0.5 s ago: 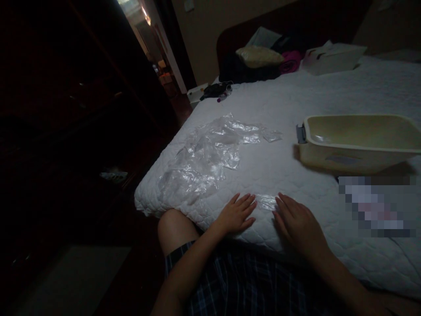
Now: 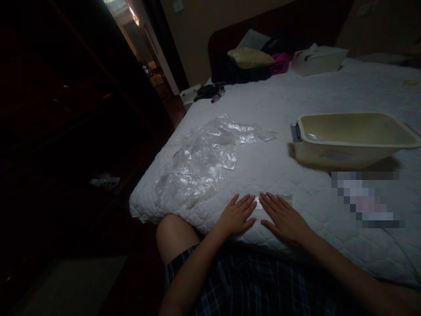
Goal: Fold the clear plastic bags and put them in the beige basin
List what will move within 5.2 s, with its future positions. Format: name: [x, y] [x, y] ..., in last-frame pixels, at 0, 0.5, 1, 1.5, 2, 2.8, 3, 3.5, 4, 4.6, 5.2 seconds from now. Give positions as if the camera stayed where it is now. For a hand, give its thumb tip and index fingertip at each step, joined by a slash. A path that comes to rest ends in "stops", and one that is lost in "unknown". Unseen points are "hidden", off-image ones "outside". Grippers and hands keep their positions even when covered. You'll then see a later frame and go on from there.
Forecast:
clear plastic bag: [262, 202] [261, 201] [261, 201] [262, 200] [260, 189] [263, 203] [264, 202] [263, 202] [262, 191] stops
left hand: [255, 221]/[258, 204] [256, 221]/[258, 203] [256, 220]/[258, 204] [255, 221]/[257, 203] [256, 221]/[252, 199] [255, 209]/[259, 203] [257, 207]/[260, 203] [257, 205]/[259, 200] [256, 195]/[257, 199] [257, 193]/[256, 199] [259, 192]/[256, 197]
right hand: [263, 221]/[259, 199] [265, 218]/[263, 196] [264, 216]/[262, 196] [268, 211]/[270, 190] [270, 210]/[267, 196] [274, 210]/[265, 196] [276, 212]/[266, 199] [273, 208]/[267, 201] [268, 195]/[267, 198] [267, 193]/[270, 193] [269, 194]/[272, 192]

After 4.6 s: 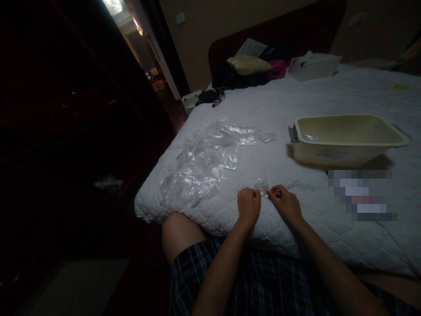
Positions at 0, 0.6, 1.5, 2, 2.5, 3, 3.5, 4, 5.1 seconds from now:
clear plastic bag: [262, 188] [265, 188] [259, 188] [262, 187] [261, 185] [263, 190] [266, 194] stops
left hand: [257, 191]/[257, 197] [260, 190]/[257, 195] [259, 190]/[257, 194] [259, 193]/[263, 185] [259, 191]/[262, 185] [260, 194]/[263, 193] [261, 192]/[256, 195] [268, 195]/[262, 191] [268, 195]/[263, 193]
right hand: [267, 191]/[270, 191] [269, 191]/[272, 190] [264, 200]/[259, 188] [263, 195]/[262, 183] [268, 198]/[261, 186] [272, 193]/[267, 188] [273, 184]/[267, 182] [272, 188]/[272, 186] [278, 185]/[274, 181]

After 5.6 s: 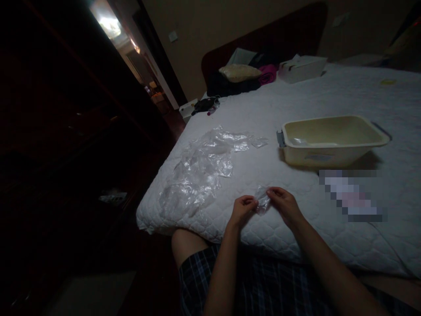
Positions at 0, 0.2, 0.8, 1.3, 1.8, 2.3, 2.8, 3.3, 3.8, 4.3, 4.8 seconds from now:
clear plastic bag: [262, 200] [263, 198] [310, 128] [297, 142] [292, 140] [293, 144] hidden hidden hidden [296, 139] hidden
left hand: [260, 202]/[256, 200] [260, 202]/[256, 200] [260, 204]/[257, 206] [258, 205]/[257, 209] [259, 205]/[258, 209] [259, 205]/[258, 210] [258, 206]/[259, 211] [258, 207]/[258, 210] [258, 204]/[258, 206] [259, 202]/[259, 203] [233, 180]/[234, 178]
right hand: [267, 192]/[268, 190] [267, 190]/[269, 189] [314, 124]/[324, 119] [296, 139]/[298, 138] [295, 144]/[297, 140] [292, 145]/[292, 143] [293, 153]/[288, 146] [290, 148]/[292, 144] [296, 143]/[293, 142] [267, 158]/[261, 155] [256, 187]/[252, 182]

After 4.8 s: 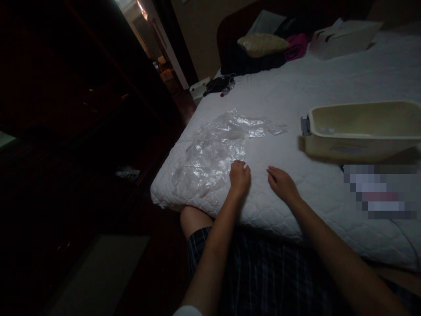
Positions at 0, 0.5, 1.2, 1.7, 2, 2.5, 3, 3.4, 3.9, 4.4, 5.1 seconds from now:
clear plastic bag: [238, 155] [243, 160] [271, 174] [261, 171] [266, 174] [265, 179] [263, 180] [272, 178] [277, 179] [277, 183] [269, 176]
left hand: [247, 166]/[247, 164] [247, 167]/[249, 167] [263, 169]/[259, 173] [258, 169]/[257, 169] [261, 171]/[256, 170] [257, 168]/[256, 168] [262, 171]/[258, 174] [258, 167]/[259, 173] [262, 169]/[259, 171] [270, 176]/[269, 176] [262, 170]/[260, 173]
right hand: [269, 175]/[266, 170] [272, 174]/[267, 170] [278, 171]/[275, 171] [274, 179]/[270, 181] [274, 177]/[277, 181] [278, 176]/[278, 173] [264, 183]/[267, 177] [280, 170]/[279, 174] [292, 163]/[289, 168] [284, 167]/[280, 169] [268, 178]/[273, 169]

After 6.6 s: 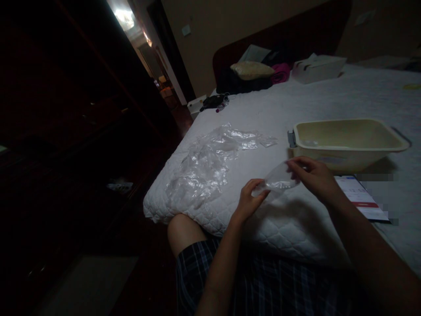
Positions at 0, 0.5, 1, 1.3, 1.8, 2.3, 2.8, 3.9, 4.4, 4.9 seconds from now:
clear plastic bag: [279, 180] [272, 187] [275, 185] [272, 181] [267, 190] [261, 191] [252, 188] [264, 187] [264, 189] [265, 191]
left hand: [271, 191]/[267, 182] [252, 178]/[260, 185] [252, 179]/[259, 183] [247, 174]/[255, 178] [243, 180]/[240, 176] [238, 191]/[242, 186] [233, 197]/[237, 194] [234, 191]/[240, 188] [239, 190]/[243, 187] [241, 188]/[242, 181]
right hand: [286, 161]/[286, 165] [283, 173]/[284, 167] [288, 164]/[290, 165] [284, 161]/[285, 161] [269, 167]/[272, 162] [268, 170]/[269, 172] [259, 175]/[257, 172] [241, 193]/[239, 193] [244, 185]/[243, 186] [252, 182]/[253, 181]

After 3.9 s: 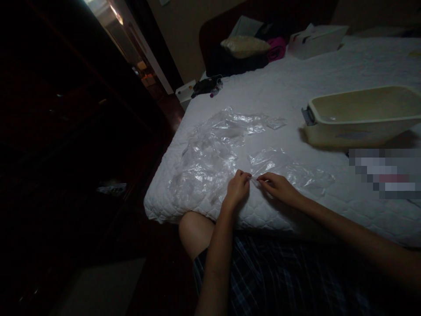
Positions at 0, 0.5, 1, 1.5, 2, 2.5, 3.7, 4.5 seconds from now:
left hand: [249, 180]/[254, 176] [254, 178]/[258, 175] [255, 176]/[256, 169] [262, 181]/[260, 181] [261, 181]/[260, 180] [263, 184]/[265, 180] [266, 188]/[268, 185] [270, 189]/[267, 188]
right hand: [260, 182]/[256, 182] [262, 173]/[260, 173] [268, 169]/[268, 167] [267, 171]/[266, 173] [268, 173]/[267, 175] [277, 184]/[269, 182] [282, 191]/[276, 189] [275, 178]/[281, 176]

